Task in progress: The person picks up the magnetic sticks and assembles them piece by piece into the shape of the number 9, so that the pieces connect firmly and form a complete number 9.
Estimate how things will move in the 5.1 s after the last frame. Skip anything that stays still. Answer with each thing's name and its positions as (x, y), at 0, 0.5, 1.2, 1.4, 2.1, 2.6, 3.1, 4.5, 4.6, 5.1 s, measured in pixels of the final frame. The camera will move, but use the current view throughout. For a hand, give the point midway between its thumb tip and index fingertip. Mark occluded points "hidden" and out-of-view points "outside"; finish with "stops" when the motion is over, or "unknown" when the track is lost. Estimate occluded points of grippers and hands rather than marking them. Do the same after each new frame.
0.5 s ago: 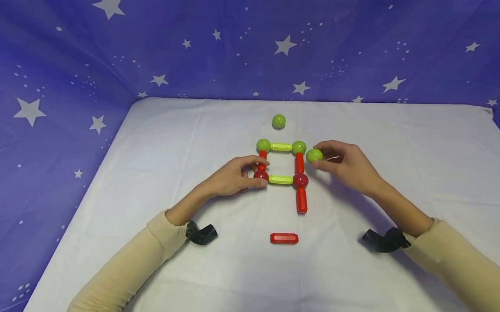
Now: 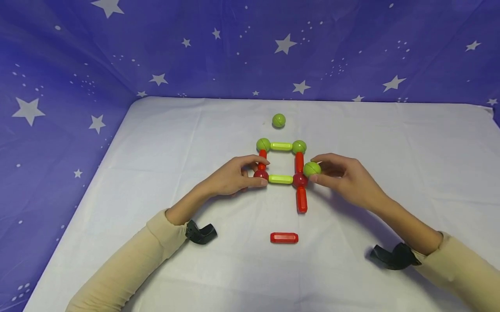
green magnetic ball: (312, 170) (310, 188) (307, 218) (306, 221) stops
red magnetic stick: (284, 237) (284, 237) (284, 237) (284, 237) (284, 237) (284, 237) (284, 237) (284, 237) (284, 238) (269, 221)
left hand: (267, 176) (267, 175) (267, 176) (267, 175) (267, 175) (267, 175) (268, 172) (281, 235) (279, 234) (267, 223)
right hand: (310, 172) (307, 192) (304, 223) (304, 225) (301, 226) stops

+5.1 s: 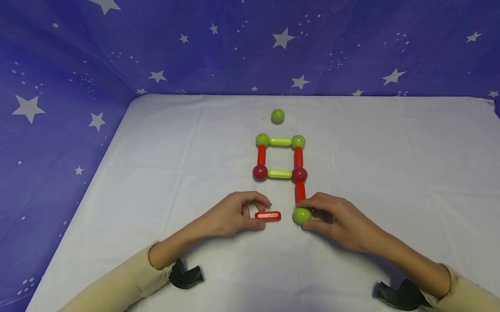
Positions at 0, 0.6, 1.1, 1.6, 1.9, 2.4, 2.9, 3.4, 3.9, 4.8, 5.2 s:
red magnetic stick: (268, 216) (271, 214) (278, 215) stops
left hand: (266, 218) (270, 218) (278, 219) (279, 218) (279, 216) (278, 216) (278, 217) (275, 212) (263, 154) (276, 108) (277, 114)

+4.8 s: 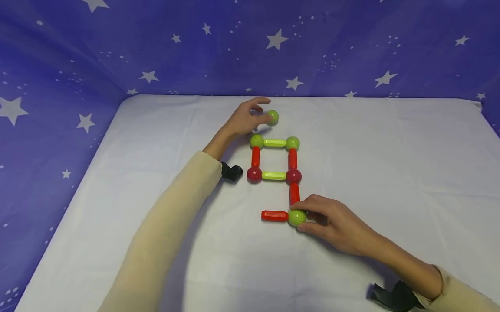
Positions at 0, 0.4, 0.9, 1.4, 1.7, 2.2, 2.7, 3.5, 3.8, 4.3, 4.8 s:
green magnetic ball: (272, 117) (272, 117) (269, 118) (264, 116) (258, 115) (250, 127) (245, 137) (246, 177) (245, 189) (248, 207) (251, 214)
left hand: (270, 109) (272, 115) (268, 116) (264, 116) (259, 114) (251, 124) (248, 137) (246, 180) (245, 194) (249, 213) (251, 221)

